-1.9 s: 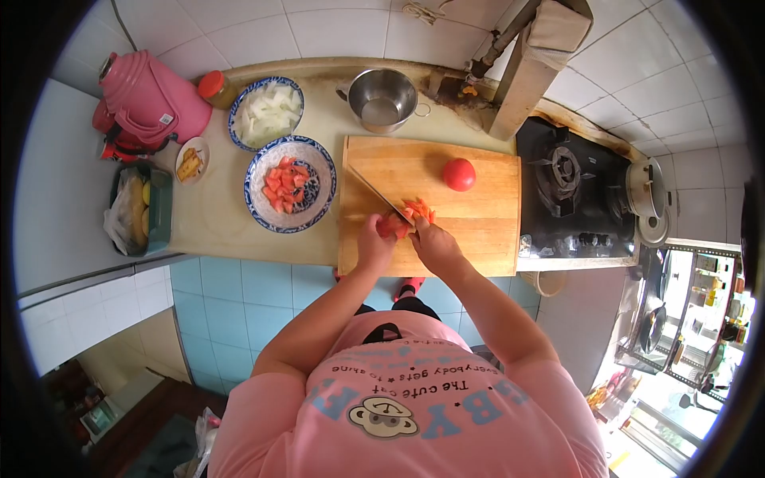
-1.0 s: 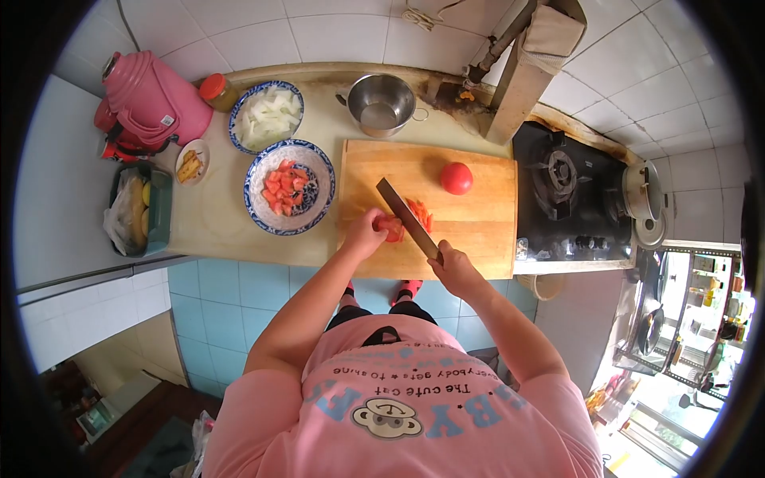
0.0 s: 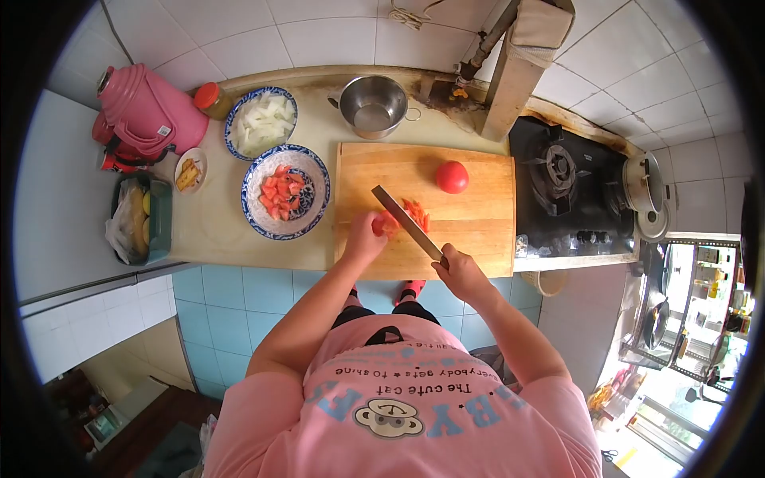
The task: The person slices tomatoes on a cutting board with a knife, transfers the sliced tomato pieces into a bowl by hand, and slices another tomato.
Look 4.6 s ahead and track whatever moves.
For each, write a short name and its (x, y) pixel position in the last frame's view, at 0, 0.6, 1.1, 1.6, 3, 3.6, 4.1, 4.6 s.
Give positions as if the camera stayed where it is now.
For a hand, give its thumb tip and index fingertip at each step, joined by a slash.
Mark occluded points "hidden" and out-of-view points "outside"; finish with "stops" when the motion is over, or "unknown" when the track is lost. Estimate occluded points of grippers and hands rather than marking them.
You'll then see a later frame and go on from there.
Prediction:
steel cleaver with wooden handle: (412, 228) (397, 217) (403, 223) (402, 236) (397, 227) (393, 207) (400, 224) (383, 210)
partly sliced tomato chunk: (384, 223) (383, 226) (385, 229) (388, 229) (381, 232) (382, 240) stops
left hand: (382, 231)/(378, 221) (383, 232)/(379, 221) (394, 235)/(383, 228) (395, 229)/(393, 227) (377, 235)/(379, 224) (381, 246)/(375, 240) (390, 243)/(381, 241) (388, 244)/(380, 237)
right hand: (436, 264)/(449, 261) (417, 250)/(427, 246) (425, 260)/(438, 255) (427, 270)/(436, 265) (424, 261)/(434, 255) (408, 244)/(418, 237) (417, 264)/(428, 259) (401, 246)/(411, 240)

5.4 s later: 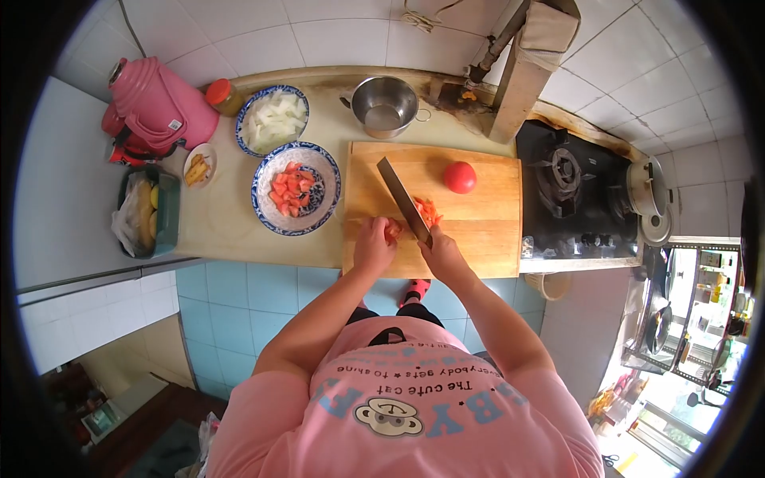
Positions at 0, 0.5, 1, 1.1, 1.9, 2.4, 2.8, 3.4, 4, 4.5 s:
steel cleaver with wooden handle: (408, 206) (404, 215) (397, 200) (404, 205) (398, 215) (411, 211) (411, 224) (394, 215) (408, 215) (410, 227)
right hand: (420, 243)/(431, 236) (418, 255)/(429, 250) (412, 236)/(422, 232) (418, 240)/(428, 236) (419, 252)/(430, 246) (426, 245)/(437, 240) (432, 261)/(443, 258) (417, 250)/(425, 243) (427, 254)/(439, 249) (432, 266)/(444, 261)

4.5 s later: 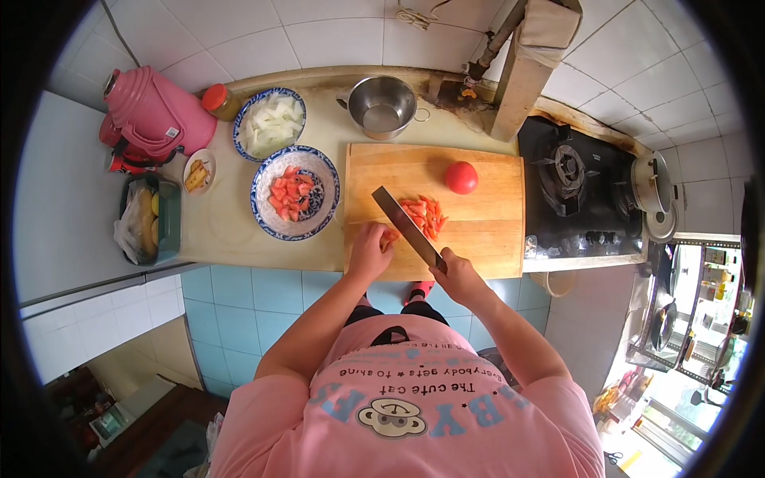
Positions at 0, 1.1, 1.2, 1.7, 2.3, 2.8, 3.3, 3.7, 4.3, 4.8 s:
steel cleaver with wooden handle: (410, 231) (397, 234) (395, 229) (429, 221) (476, 247) (450, 241) (431, 242) (429, 247) (317, 230) (324, 218)
bunch of chopped tomato pieces: (426, 215) (426, 215) (426, 215) (426, 215) (436, 218) (435, 216) (428, 213) (432, 214) (300, 179) (296, 191)
left hand: (389, 243)/(387, 233) (384, 244)/(388, 238) (384, 243)/(387, 239) (395, 236)/(392, 220) (434, 235)/(428, 200) (443, 232)/(439, 200) (438, 225)/(433, 196) (437, 225)/(434, 201) (306, 184)/(293, 170) (260, 170)/(272, 168)
right hand: (433, 270)/(445, 265) (423, 269)/(432, 263) (421, 264)/(430, 257) (458, 262)/(467, 250) (485, 275)/(481, 282) (454, 272)/(453, 278) (425, 274)/(430, 275) (420, 283)/(426, 277) (320, 260)/(331, 252) (331, 263)/(347, 254)

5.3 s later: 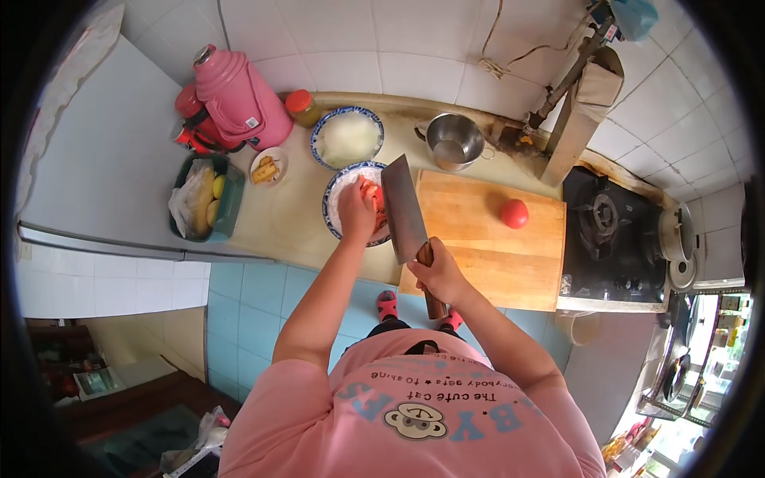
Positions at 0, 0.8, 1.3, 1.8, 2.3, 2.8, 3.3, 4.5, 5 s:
steel cleaver with wooden handle: (405, 216) (552, 259) (546, 259) (504, 249) (499, 247) (498, 236) (492, 241) (496, 259) (493, 262)
red tomato: (514, 214) (516, 214) (492, 215) (462, 227) (467, 228) (469, 227) (470, 230) (457, 243) (458, 244)
left hand: (369, 190)/(363, 178) (510, 224)/(525, 214) (500, 214)/(488, 197) (465, 228)/(455, 215) (472, 228)/(462, 219) (471, 226)/(463, 221) (472, 229)/(465, 221) (456, 252)/(455, 228) (462, 253)/(455, 229)
right hand: (409, 264)/(424, 259) (538, 298)/(546, 299) (533, 304)/(541, 303) (507, 297)/(518, 296) (502, 293)/(511, 292) (501, 277)/(511, 276) (497, 277)/(506, 274) (504, 288)/(502, 295) (499, 292)/(498, 297)

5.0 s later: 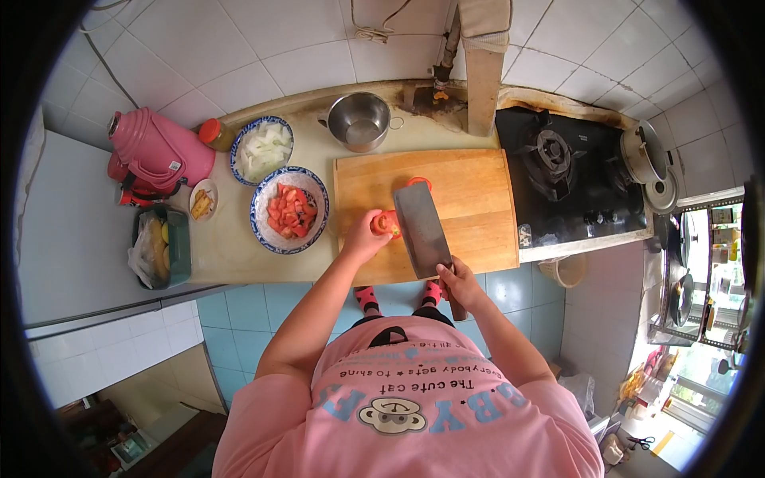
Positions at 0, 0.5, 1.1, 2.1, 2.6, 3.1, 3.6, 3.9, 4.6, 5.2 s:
steel cleaver with wooden handle: (423, 235) (414, 226) (419, 241) (392, 223) (452, 223) (459, 251) (474, 254) (478, 241) (461, 235) (461, 235)
red tomato: (386, 225) (385, 223) (391, 221) (395, 217) (371, 210) stops
red tomato half: (418, 186) (418, 186) (418, 186) (418, 186) (418, 186) (418, 186) (423, 191) (427, 210) stops
left hand: (390, 234)/(378, 211) (392, 233)/(380, 212) (399, 227)/(388, 216) (403, 222)/(394, 215) (377, 221)/(359, 201) (466, 243)/(477, 231) (430, 210)/(411, 180) (428, 227)/(415, 199) stops
right hand: (437, 265)/(440, 271) (425, 256)/(429, 259) (438, 274)/(441, 258) (422, 259)/(422, 248) (474, 265)/(476, 251) (489, 273)/(485, 264) (508, 290)/(508, 279) (497, 271)/(496, 280) (477, 260)/(475, 266) (474, 261)/(472, 265)

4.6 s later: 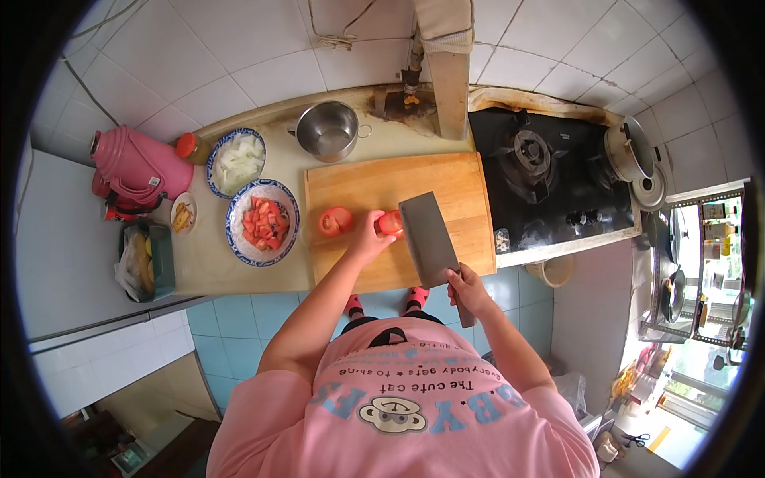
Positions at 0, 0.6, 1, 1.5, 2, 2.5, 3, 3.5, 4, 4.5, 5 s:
steel cleaver with wooden handle: (432, 244) (431, 244) (420, 238) (424, 227) (418, 248) (420, 250) (407, 233) (440, 268) (451, 270) (476, 261) (472, 284)
left hand: (395, 235)/(383, 213) (393, 235)/(381, 213) (390, 239)/(380, 213) (399, 235)/(381, 213) (408, 225)/(407, 225) (409, 226)/(405, 223) (411, 221)/(409, 221) (383, 221)/(377, 200) (437, 243)/(439, 230) (409, 221)/(409, 214) (420, 255)/(422, 240)
right hand: (448, 270)/(446, 275) (445, 270)/(443, 274) (434, 263)/(433, 267) (438, 271)/(443, 261) (445, 293)/(443, 274) (448, 295)/(446, 277) (437, 273)/(431, 257) (473, 306)/(466, 287) (490, 293)/(475, 280) (506, 294)/(506, 281) (480, 317)/(478, 318)

